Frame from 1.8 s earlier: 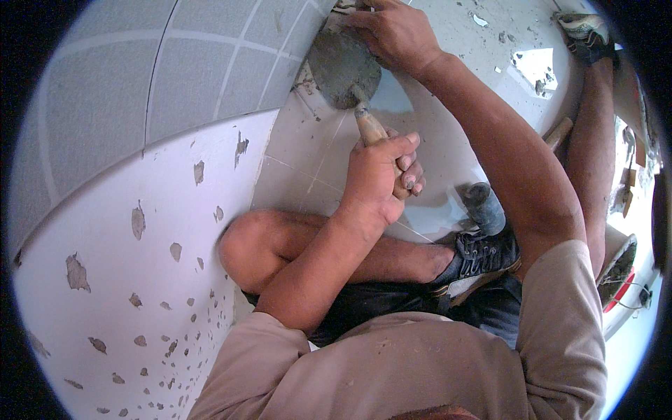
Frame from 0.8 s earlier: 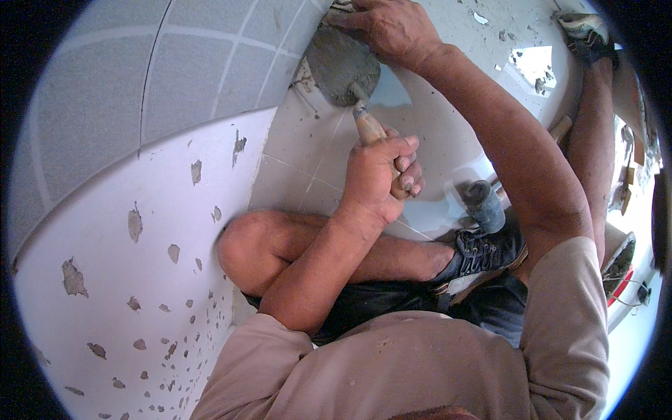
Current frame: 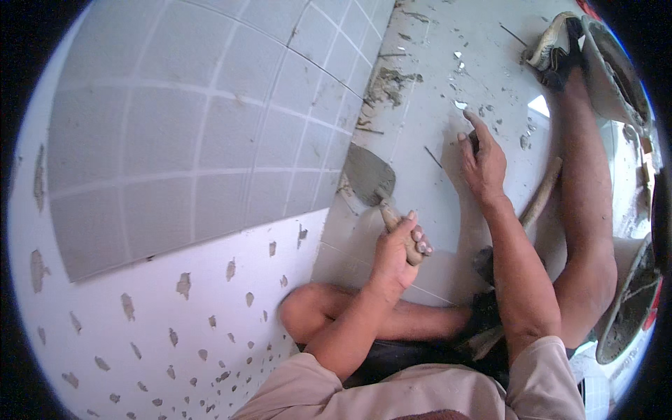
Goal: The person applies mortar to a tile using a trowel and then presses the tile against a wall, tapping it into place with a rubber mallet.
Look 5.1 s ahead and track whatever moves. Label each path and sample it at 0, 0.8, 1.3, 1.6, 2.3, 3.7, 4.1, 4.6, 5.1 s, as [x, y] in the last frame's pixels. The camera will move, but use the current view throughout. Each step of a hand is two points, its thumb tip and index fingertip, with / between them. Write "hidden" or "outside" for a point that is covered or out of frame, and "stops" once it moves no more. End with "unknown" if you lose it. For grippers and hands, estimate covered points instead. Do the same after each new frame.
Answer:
wooden-handled trowel: [383, 199] [395, 216] [391, 252] [397, 258] [406, 250] [420, 247] stops
long thin wooden stick: hidden hidden [366, 174] [366, 174] [368, 176] [454, 207] [460, 197] [466, 185] [472, 173]
left hand: [412, 213]/[411, 226] [422, 229]/[421, 240] [424, 284]/[414, 290] [429, 284]/[423, 285] [437, 278]/[430, 280] [448, 211]/[440, 213] [458, 200]/[452, 202] [439, 181]/[436, 179] [433, 196]/[426, 189]
right hand: [464, 137]/[467, 119] [454, 140]/[456, 124] [457, 137]/[460, 134] [428, 149]/[427, 141] [393, 162]/[395, 159] [467, 212]/[465, 206] [478, 185]/[474, 184] [474, 181]/[471, 171] [513, 157]/[507, 148]

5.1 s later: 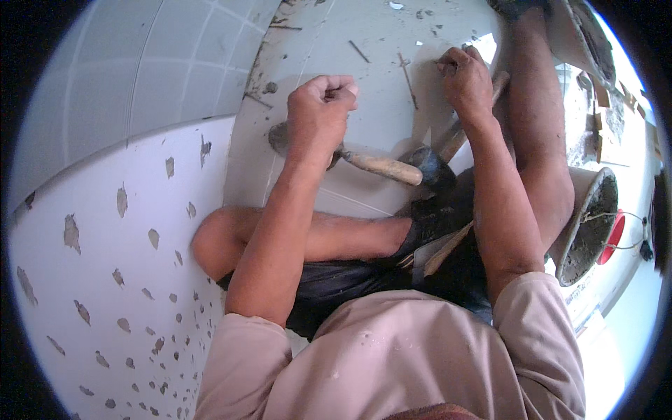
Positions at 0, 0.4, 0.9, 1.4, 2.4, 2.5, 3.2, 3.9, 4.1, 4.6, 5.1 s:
wooden-handled trowel: [342, 154] [342, 154] [345, 135] [306, 99] [313, 98] [315, 98] [314, 103] [314, 100] [315, 94] [308, 88] [309, 92]
short wooden sliver: hidden hidden [421, 60] [408, 62] [300, 38] [289, 32] [300, 32] [311, 32] [320, 41] [346, 66] [346, 66]
left hand: [357, 92]/[349, 86] [362, 160]/[365, 174] [378, 144]/[377, 151] [330, 92]/[332, 102] [338, 88]/[338, 101] [340, 91]/[338, 102] [340, 96]/[339, 106] [336, 93]/[338, 103] [326, 87]/[334, 95] [316, 83]/[341, 87] [318, 82]/[334, 95]
right hand: [451, 65]/[444, 56] [408, 71]/[403, 54] [422, 67]/[422, 51] [411, 68]/[412, 52] [308, 29]/[310, 30] [302, 35]/[301, 31] [291, 33]/[301, 35] [318, 34]/[327, 32] [345, 56]/[349, 57] [330, 121]/[334, 98] [320, 136]/[332, 126]

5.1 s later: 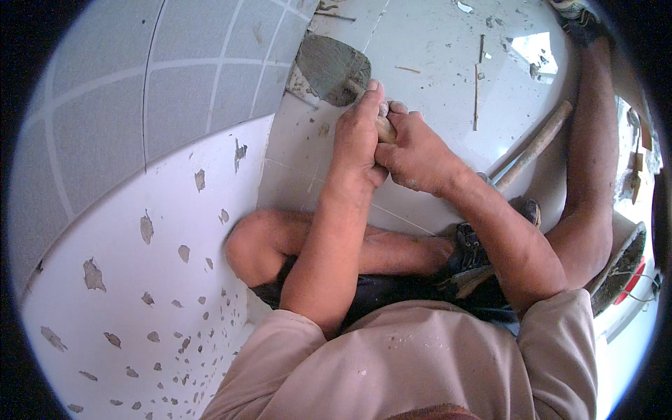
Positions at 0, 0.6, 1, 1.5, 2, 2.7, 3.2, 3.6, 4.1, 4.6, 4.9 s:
wooden-handled trowel: [358, 90] [356, 91] [351, 96] [352, 96] [352, 99] [352, 101] [361, 96] [412, 101] [547, 70] [558, 82] [550, 78]
left hand: [373, 84]/[390, 100] [374, 90]/[385, 104] [371, 91]/[376, 106] [371, 92]/[366, 114] [373, 93]/[376, 108] [376, 93]/[381, 107] [380, 89]/[391, 96] [427, 106]/[450, 125] [117, 214]/[113, 211] [157, 144]/[157, 151] [149, 151]/[155, 147]
right hand: [373, 147]/[384, 133] [371, 152]/[383, 122] [399, 134]/[408, 103] [414, 69]/[412, 59] [332, 23]/[345, 26] [327, 17]/[339, 20] [366, 35]/[377, 36] [431, 144]/[456, 107] [535, 90]/[535, 89] [538, 105]/[550, 97] [487, 187]/[520, 159]

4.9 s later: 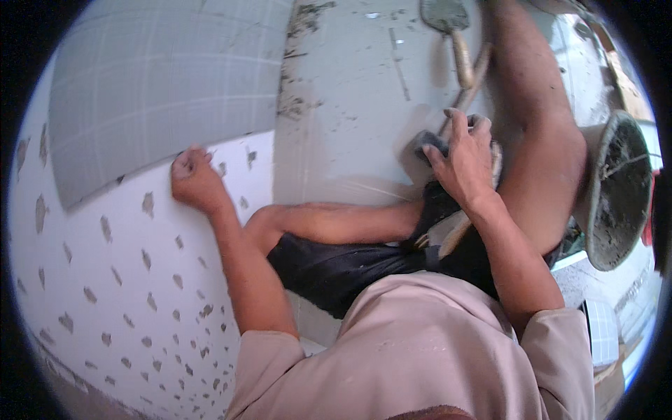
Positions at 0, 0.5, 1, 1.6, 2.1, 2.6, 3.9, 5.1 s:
rubber mallet with wooden handle: [461, 107] [421, 129] [383, 103] [336, 112] [346, 94] [349, 74] outside outside
left hand: [193, 150]/[196, 150] [195, 141]/[200, 146] [198, 138]/[201, 142] [200, 136]/[204, 142] [201, 137]/[205, 143] [203, 136]/[208, 143] [208, 138]/[209, 137] [204, 136]/[205, 136]
right hand: [437, 143]/[457, 108] [414, 197]/[411, 153] [421, 96]/[419, 91] [387, 97]/[387, 101] [402, 86]/[401, 91] [409, 66]/[404, 69] unknown

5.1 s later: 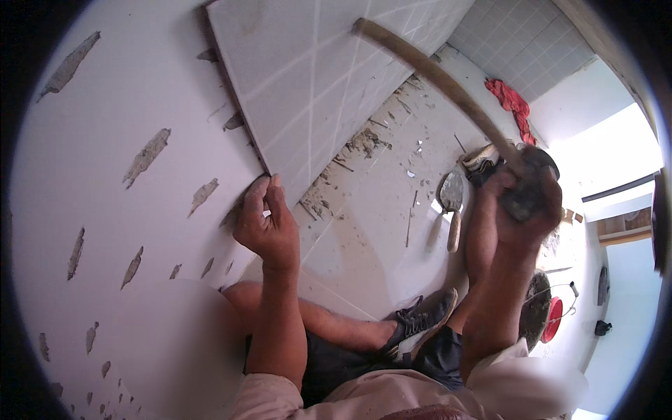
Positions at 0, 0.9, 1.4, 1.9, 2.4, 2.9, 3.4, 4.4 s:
rubber mallet with wooden handle: [466, 105] [464, 103] [456, 107] [485, 93] [485, 121] [483, 111] [475, 116] [463, 135]
right hand: [559, 178]/[535, 147] [549, 168]/[529, 142] [538, 159]/[519, 142] [561, 163]/[538, 138] [562, 212]/[541, 170] [556, 180]/[535, 155] [534, 174]/[518, 153] [525, 189]/[512, 165]

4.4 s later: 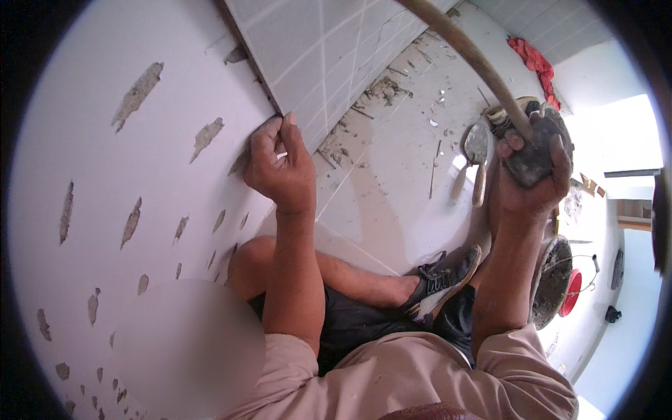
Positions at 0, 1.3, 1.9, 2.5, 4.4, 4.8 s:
rubber mallet with wooden handle: [491, 79] [470, 123] [454, 165] [392, 208] [381, 196] [376, 181]
left hand: [289, 116]/[284, 122] [260, 115]/[246, 132] [262, 119]/[249, 132] [254, 130]/[253, 132] [290, 162]/[292, 163] [292, 157]/[290, 163]
right hand: [557, 142]/[543, 115] [467, 189]/[490, 145] [455, 189]/[459, 164] [391, 266]/[387, 218] [378, 226]/[382, 209] [384, 206]/[383, 187]

